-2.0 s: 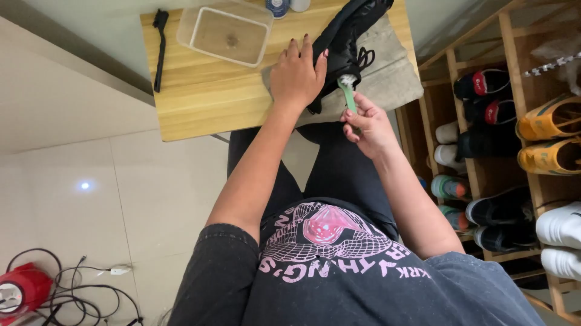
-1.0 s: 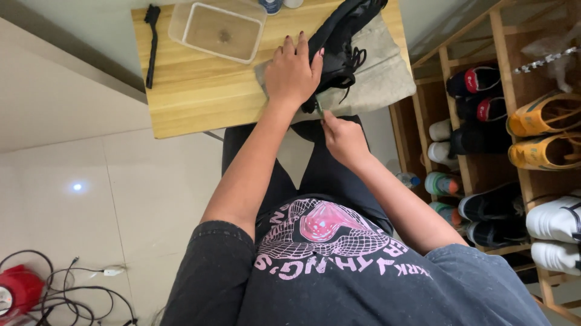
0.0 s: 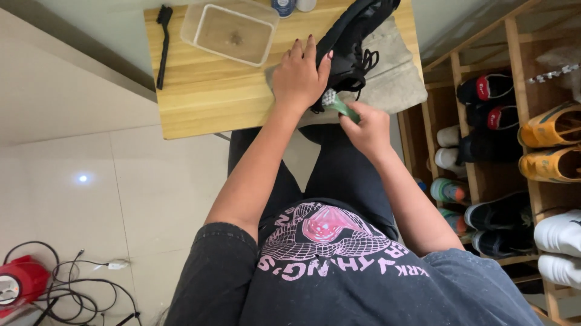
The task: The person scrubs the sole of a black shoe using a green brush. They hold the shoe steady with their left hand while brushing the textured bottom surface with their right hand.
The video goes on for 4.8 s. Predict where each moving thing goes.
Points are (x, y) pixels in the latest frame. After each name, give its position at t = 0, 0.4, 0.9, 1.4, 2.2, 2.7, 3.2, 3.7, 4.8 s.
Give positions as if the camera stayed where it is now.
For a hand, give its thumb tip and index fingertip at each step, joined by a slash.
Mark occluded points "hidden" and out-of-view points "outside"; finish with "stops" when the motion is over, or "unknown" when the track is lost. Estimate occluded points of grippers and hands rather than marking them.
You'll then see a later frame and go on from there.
green scrub brush: (340, 106) (359, 91) (348, 106) (346, 105) (346, 101) (335, 107) (340, 103) (347, 99) (341, 101)
right hand: (347, 116)/(346, 115) (356, 98)/(356, 105) (348, 109)/(338, 117) (341, 122)/(349, 107) (348, 118)/(354, 110) (337, 118)/(341, 109) (344, 118)/(347, 111) (354, 112)/(357, 106) (345, 116)/(348, 111)

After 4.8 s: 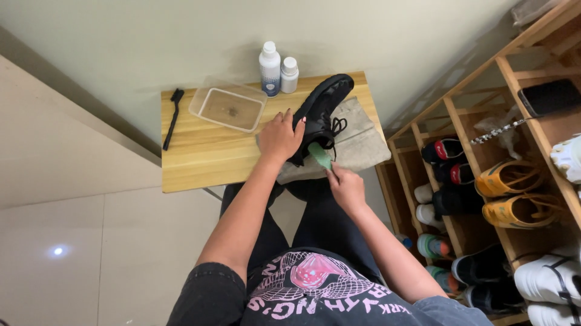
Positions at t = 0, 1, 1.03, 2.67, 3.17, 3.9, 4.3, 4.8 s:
black shoe: (319, 116) (320, 119) (321, 119) (319, 126) (314, 126) (317, 124) (320, 124) (327, 125)
green scrub brush: (322, 158) (313, 168) (314, 167) (411, 139) (505, 97) (424, 116) (377, 127) (351, 116)
left hand: (304, 122)/(289, 111) (306, 124)/(293, 113) (306, 124)/(293, 113) (308, 126)/(294, 113) (306, 127)/(291, 115) (305, 128)/(293, 116) (309, 128)/(296, 114) (313, 131)/(298, 116)
right hand: (326, 171)/(329, 167) (315, 179)/(316, 176) (319, 176)/(321, 173) (413, 155)/(419, 158) (499, 107)/(508, 111) (515, 104)/(517, 106) (371, 140)/(377, 138) (357, 128)/(358, 125)

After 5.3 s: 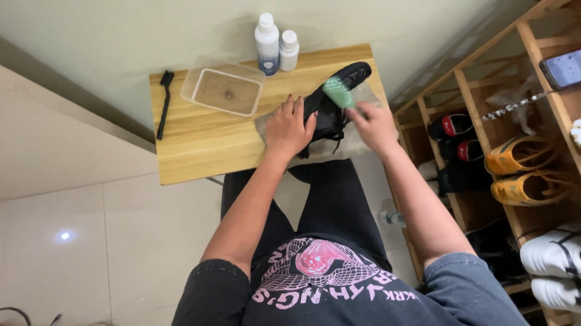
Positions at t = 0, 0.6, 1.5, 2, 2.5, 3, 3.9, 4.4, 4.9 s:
green scrub brush: (342, 97) (342, 99) (371, 88) (349, 102) (340, 113) (346, 101) (337, 108) (359, 95) (364, 91)
right hand: (348, 111)/(352, 108) (347, 111)/(352, 107) (372, 99)/(372, 96) (354, 116)/(358, 110) (345, 126)/(350, 119) (349, 115)/(354, 108) (339, 123)/(345, 114) (357, 108)/(359, 106) (364, 105)/(366, 103)

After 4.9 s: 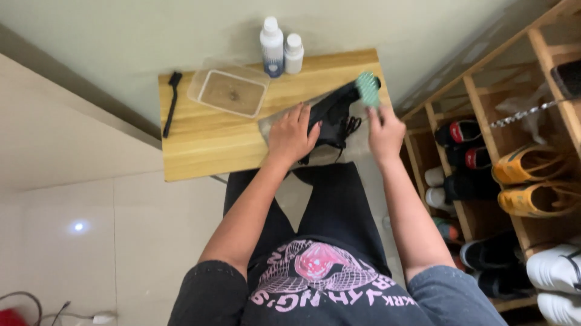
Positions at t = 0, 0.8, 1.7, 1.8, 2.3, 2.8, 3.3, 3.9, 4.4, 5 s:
black shoe: (330, 117) (333, 114) (322, 123) (319, 123) (312, 126) (314, 125) (319, 122) (319, 122) (325, 116) (339, 117)
green scrub brush: (370, 95) (387, 91) (325, 92) (294, 89) (251, 80) (248, 93) (267, 79) (276, 76) (360, 138) (378, 137)
left hand: (319, 126)/(308, 106) (320, 126)/(310, 106) (300, 144)/(283, 115) (299, 143)/(282, 115) (297, 143)/(284, 117) (298, 142)/(287, 118) (296, 141)/(287, 118) (295, 141)/(287, 119) (307, 133)/(282, 99) (327, 138)/(292, 91)
right hand: (370, 110)/(372, 108) (386, 102)/(384, 101) (334, 110)/(335, 95) (302, 103)/(302, 88) (264, 83)/(265, 79) (257, 88)/(263, 93) (275, 80)/(277, 82) (291, 78)/(290, 84) (366, 151)/(363, 147) (382, 151)/(376, 145)

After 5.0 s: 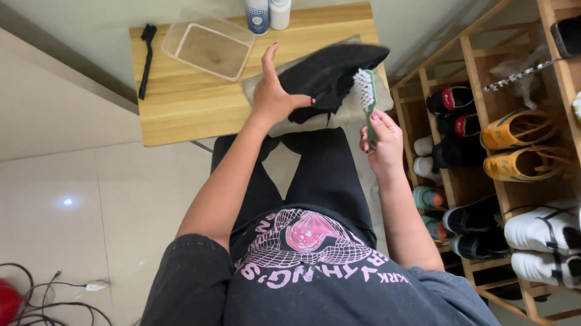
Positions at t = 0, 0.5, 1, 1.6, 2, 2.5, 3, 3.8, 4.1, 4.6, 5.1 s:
green scrub brush: (368, 100) (335, 94) (331, 97) (326, 97) (306, 95) (300, 96) (299, 102) (321, 114) (320, 111) (301, 111) (315, 88)
left hand: (314, 99)/(277, 46) (310, 122)/(286, 89) (319, 121)/(282, 78) (326, 119)/(296, 70) (319, 122)/(295, 72) (316, 121)/(291, 76) (317, 117)/(288, 71) (312, 114)/(289, 75) (311, 113)/(288, 75) (310, 111)/(288, 75) (316, 118)/(290, 74)
right hand: (371, 114)/(366, 108) (343, 113)/(342, 99) (337, 120)/(336, 106) (334, 121)/(334, 105) (324, 115)/(314, 103) (319, 117)/(308, 108) (315, 122)/(305, 114) (337, 133)/(329, 121) (337, 131)/(330, 119) (321, 130)/(310, 117) (330, 108)/(320, 95)

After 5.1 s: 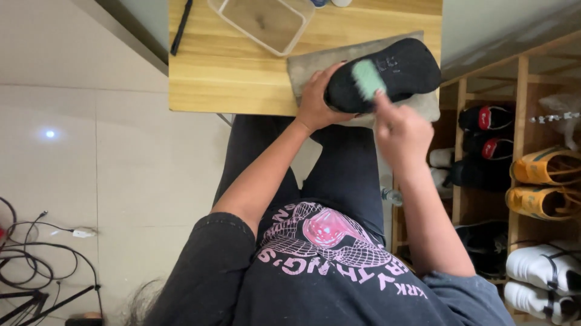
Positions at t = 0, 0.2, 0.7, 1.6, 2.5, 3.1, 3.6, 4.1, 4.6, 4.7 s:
green scrub brush: (370, 84) (380, 89) (386, 98) (395, 88) (375, 67) (368, 102) (383, 99) (383, 84) (379, 88) (393, 82)
right hand: (381, 110)/(375, 94) (388, 116)/(384, 103) (397, 127)/(392, 114) (401, 115)/(399, 99) (381, 98)/(378, 83) (382, 130)/(375, 115) (389, 126)/(386, 114) (391, 110)/(390, 93) (392, 115)/(387, 100) (399, 107)/(400, 90)

